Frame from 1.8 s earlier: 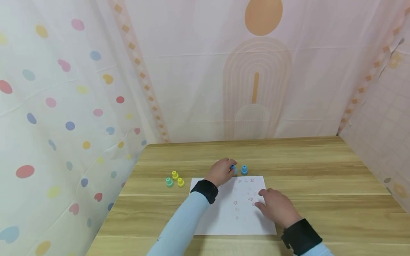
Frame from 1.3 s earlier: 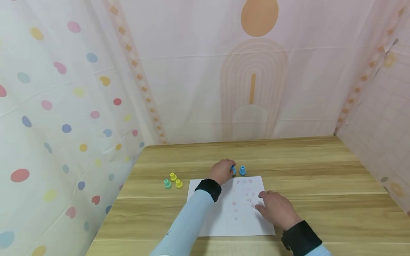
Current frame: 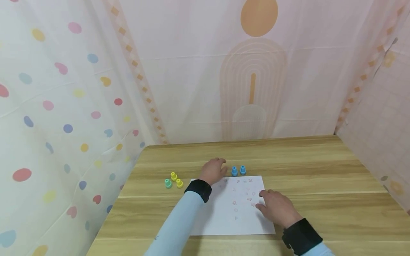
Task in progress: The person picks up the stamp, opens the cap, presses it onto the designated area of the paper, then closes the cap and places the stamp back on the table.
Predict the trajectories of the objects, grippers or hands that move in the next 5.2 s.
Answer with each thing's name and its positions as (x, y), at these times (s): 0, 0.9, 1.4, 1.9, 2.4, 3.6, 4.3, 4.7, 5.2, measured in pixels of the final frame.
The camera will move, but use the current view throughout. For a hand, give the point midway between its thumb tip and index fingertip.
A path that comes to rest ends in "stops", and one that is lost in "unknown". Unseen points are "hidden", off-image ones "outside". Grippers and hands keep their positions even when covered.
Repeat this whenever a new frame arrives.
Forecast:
yellow stamp: (179, 183) (179, 183) hidden hidden hidden (198, 177) (213, 178) (220, 179) (230, 183)
left hand: (217, 165) (197, 174) (178, 176) (171, 181) (172, 180) (190, 179) (205, 178) (212, 179) (222, 184)

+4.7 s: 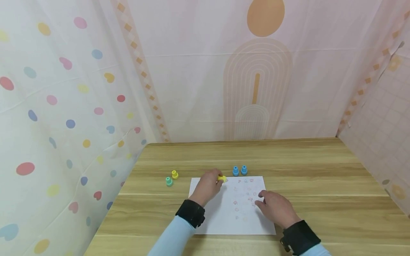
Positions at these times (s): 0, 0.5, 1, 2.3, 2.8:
yellow stamp: (222, 178) (232, 183) (239, 186) (250, 191) (249, 189)
left hand: (213, 178) (223, 184) (231, 187) (242, 192) (240, 190)
right hand: (247, 199) (245, 196) (244, 192) (244, 188) (245, 187)

